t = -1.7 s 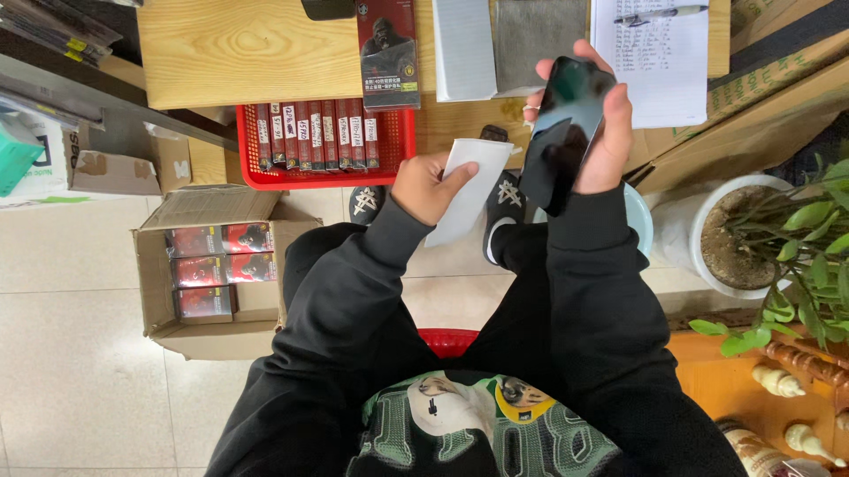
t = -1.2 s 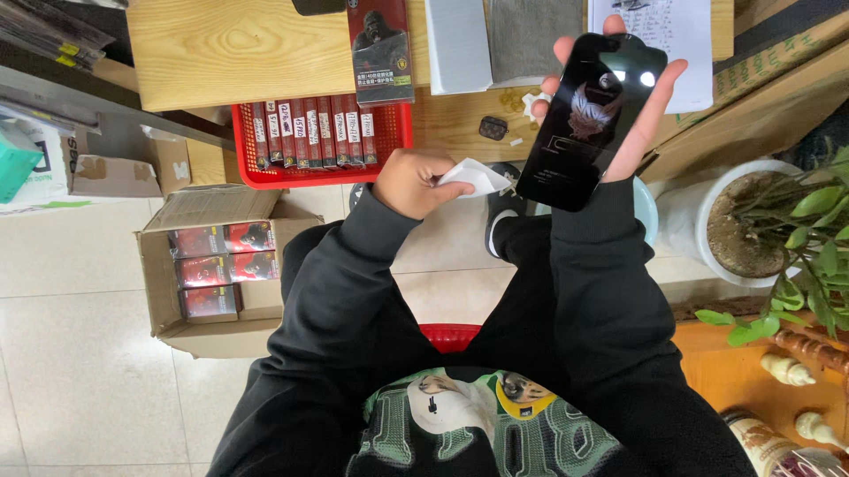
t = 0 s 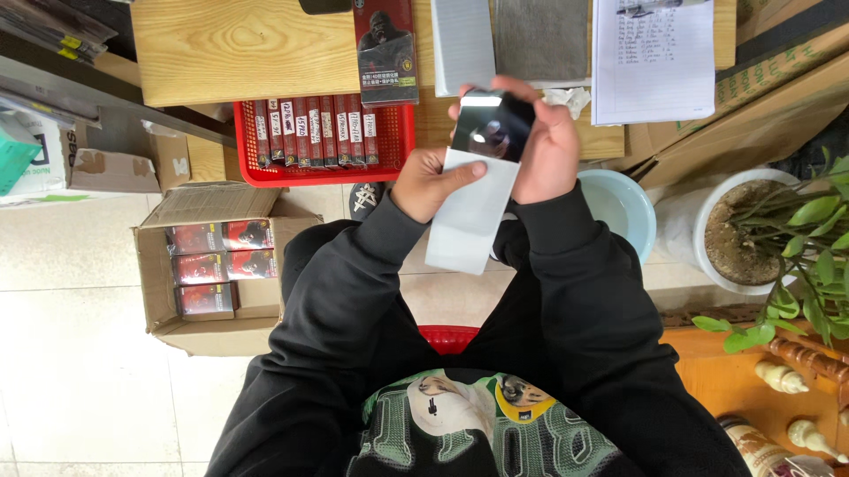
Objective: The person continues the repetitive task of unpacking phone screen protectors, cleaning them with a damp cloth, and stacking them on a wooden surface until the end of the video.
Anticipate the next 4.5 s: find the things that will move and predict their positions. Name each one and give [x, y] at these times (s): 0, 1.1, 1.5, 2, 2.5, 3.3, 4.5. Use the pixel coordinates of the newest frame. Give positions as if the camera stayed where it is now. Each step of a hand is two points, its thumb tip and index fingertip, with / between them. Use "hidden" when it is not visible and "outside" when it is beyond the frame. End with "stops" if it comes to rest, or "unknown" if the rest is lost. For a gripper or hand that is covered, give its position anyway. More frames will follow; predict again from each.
white paper sleeve: [471, 212] [455, 111] [463, 114] [453, 108] [452, 106] [459, 108] [448, 100]
left hand: [483, 174]/[474, 189] [415, 120]/[404, 101] [455, 133]/[408, 111] [416, 113]/[402, 100] [400, 114]/[399, 104] [446, 133]/[404, 108] [400, 109]/[395, 104]
right hand: [536, 109]/[497, 92] [498, 112]/[505, 115] [465, 129]/[519, 117] [486, 112]/[502, 114] [491, 108]/[501, 125] [473, 122]/[502, 112] [498, 115]/[490, 116]

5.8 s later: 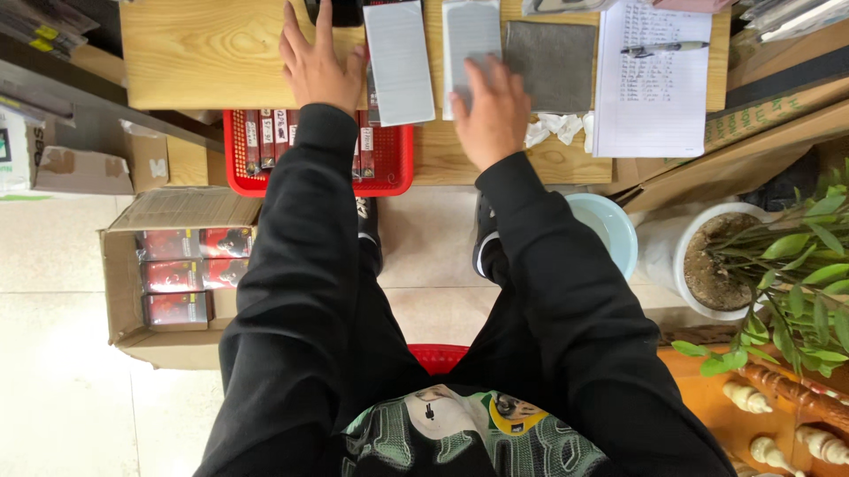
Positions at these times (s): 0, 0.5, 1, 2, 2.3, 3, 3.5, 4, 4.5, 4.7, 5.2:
white paper sleeve: [399, 64] [399, 64] [396, 57] [439, 77] stops
white paper sleeve with blue handwriting: [472, 49] [475, 57] [509, 75] [410, 134] [427, 137] [509, 170] [532, 213] [532, 278] [503, 273] [490, 258] [451, 220]
black glass screen protector with eagle logo: hidden hidden hidden hidden [418, 39] [523, 120] [572, 113] [593, 137] [524, 172] [495, 197] [475, 192]
left hand: [360, 47]/outside [368, 87]/[342, 39] [422, 113]/[399, 67] [357, 114]/[451, 100] [378, 124]/[473, 122] [511, 211]/[493, 141] [497, 231]/[515, 188] [500, 230]/[566, 266] [472, 190]/[553, 211] [449, 169]/[530, 192] [434, 163]/[512, 166]
right hand: [454, 94]/[466, 63] [458, 94]/[510, 56] [502, 103]/[515, 119] [430, 205]/[452, 167] [444, 196]/[472, 167] [530, 157]/[526, 94] [624, 116]/[576, 71] [663, 101]/[620, 55] [585, 124]/[538, 90] [565, 138]/[518, 104] [547, 146]/[523, 101]

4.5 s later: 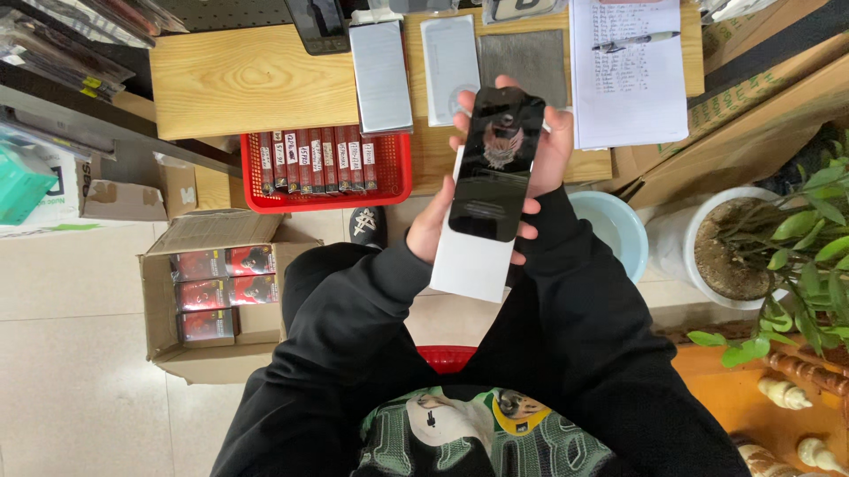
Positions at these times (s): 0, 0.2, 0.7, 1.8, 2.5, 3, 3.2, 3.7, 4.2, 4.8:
white paper sleeve with blue handwriting: [474, 252] [462, 239] [426, 208] [354, 167] [404, 177] [354, 157] [355, 161] [403, 185] [419, 192] [365, 155]
black glass screen protector with eagle logo: [496, 164] [471, 188] [455, 186] [374, 137] [428, 170] [385, 143] [385, 142] [430, 172] [445, 189] [394, 141]
left hand: [448, 184]/[528, 198] [429, 168]/[504, 182] [413, 162]/[487, 160] [329, 119]/[392, 102] [396, 139]/[448, 129] [343, 122]/[405, 108] [341, 120]/[402, 104] [397, 144]/[449, 126] [425, 159]/[461, 148] [350, 113]/[422, 102]
right hand: [547, 115]/[499, 88] [525, 127]/[479, 102] [508, 136]/[484, 99] [403, 283]/[370, 234] [425, 219]/[406, 159] [396, 270]/[365, 226] [404, 274]/[368, 226] [433, 231]/[400, 173] [473, 186]/[455, 117] [402, 276]/[367, 226]

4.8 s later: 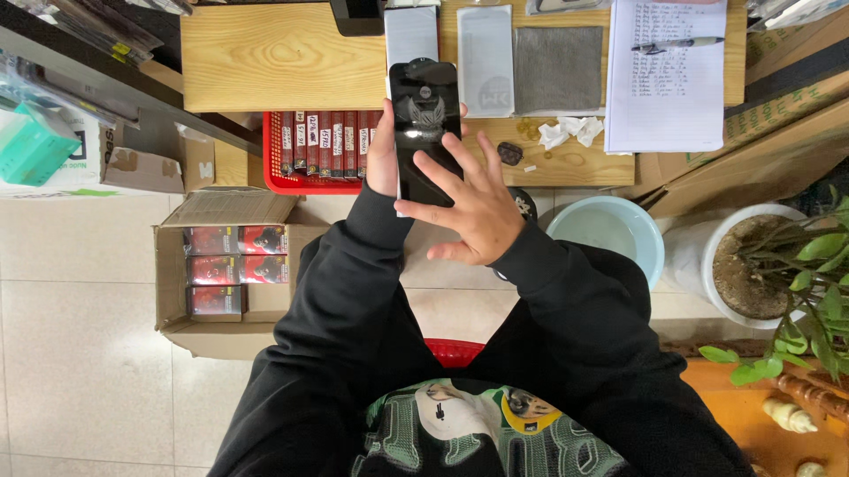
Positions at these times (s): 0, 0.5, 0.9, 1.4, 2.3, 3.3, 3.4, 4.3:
white paper sleeve with blue handwriting: [397, 143] [432, 169] [454, 187] [446, 182] [446, 151] [403, 151] [403, 156] [415, 151]
black glass screen protector with eagle logo: [427, 131] [458, 160] [477, 182] [474, 177] [422, 122] [425, 123] [424, 124] [432, 127]
left hand: [385, 98]/[459, 93] [423, 122]/[480, 116] [464, 157]/[500, 135] [449, 159]/[483, 135] [390, 106]/[446, 94] [381, 99]/[437, 86] [379, 99]/[433, 83] [419, 111]/[403, 58]
right hand: [426, 268]/[395, 215] [455, 218]/[426, 166] [494, 192]/[473, 122] [510, 170]/[504, 98] [467, 225]/[448, 156] [446, 253]/[421, 196] [449, 247]/[423, 195] [459, 252]/[430, 201]

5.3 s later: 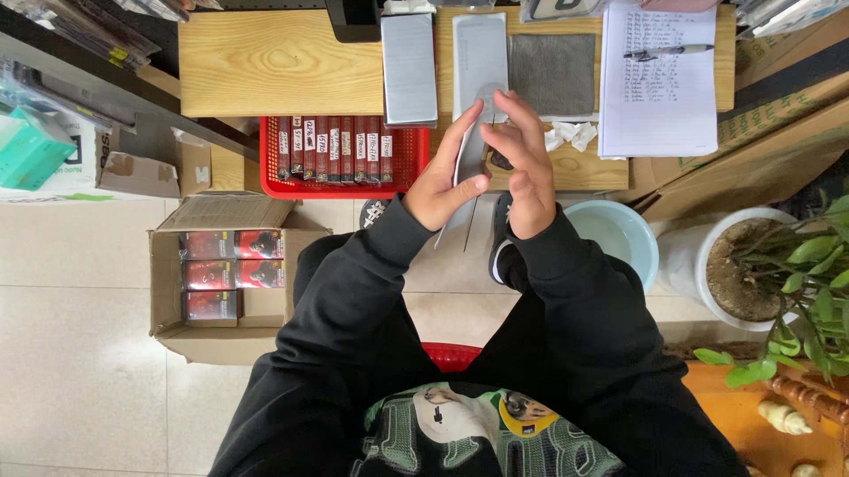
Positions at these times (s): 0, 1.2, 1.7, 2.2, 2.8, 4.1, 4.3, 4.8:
white paper sleeve with blue handwriting: [464, 166] [431, 141] [439, 142] [439, 143] [440, 144] [453, 134] [443, 134] [457, 144]
black glass screen protector with eagle logo: [479, 172] [540, 149] [526, 166] [522, 163] [516, 164] [572, 119] [571, 114] [548, 118]
left hand: [487, 182]/[476, 110] [453, 149]/[427, 92] [470, 160]/[439, 96] [468, 159]/[441, 97] [469, 155]/[445, 99] [445, 143]/[453, 131] [433, 156]/[457, 135] [452, 159]/[470, 143]
right hand: [518, 185]/[483, 131] [607, 123]/[528, 102] [590, 140]/[512, 102] [588, 124]/[510, 102] [574, 117]/[509, 100] [657, 111]/[630, 63] [651, 108]/[630, 67] [580, 134]/[607, 79]

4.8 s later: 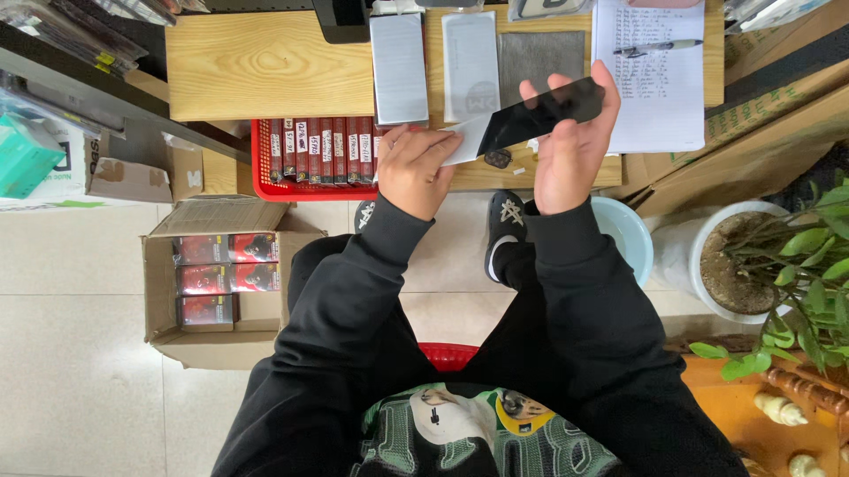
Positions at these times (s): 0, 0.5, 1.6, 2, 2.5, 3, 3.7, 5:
white paper sleeve with blue handwriting: [448, 143] [449, 143] [468, 130] [466, 129] [462, 119] [457, 113] [470, 125] [465, 112]
black glass screen protector with eagle logo: [537, 115] [473, 123] hidden hidden hidden hidden hidden hidden
left hand: [444, 158]/[461, 142] [457, 151]/[456, 147] [459, 144]/[421, 120] [456, 142]/[413, 126] [425, 127]/[413, 113] [419, 125]/[412, 104] [459, 139]/[416, 112] [420, 119]/[413, 103]
right hand: [569, 132]/[596, 76] [461, 163]/[488, 105] [476, 145]/[516, 131] [468, 142]/[517, 144] [496, 131]/[503, 124] [493, 136]/[531, 82] [482, 132]/[507, 125] [502, 123]/[505, 120]

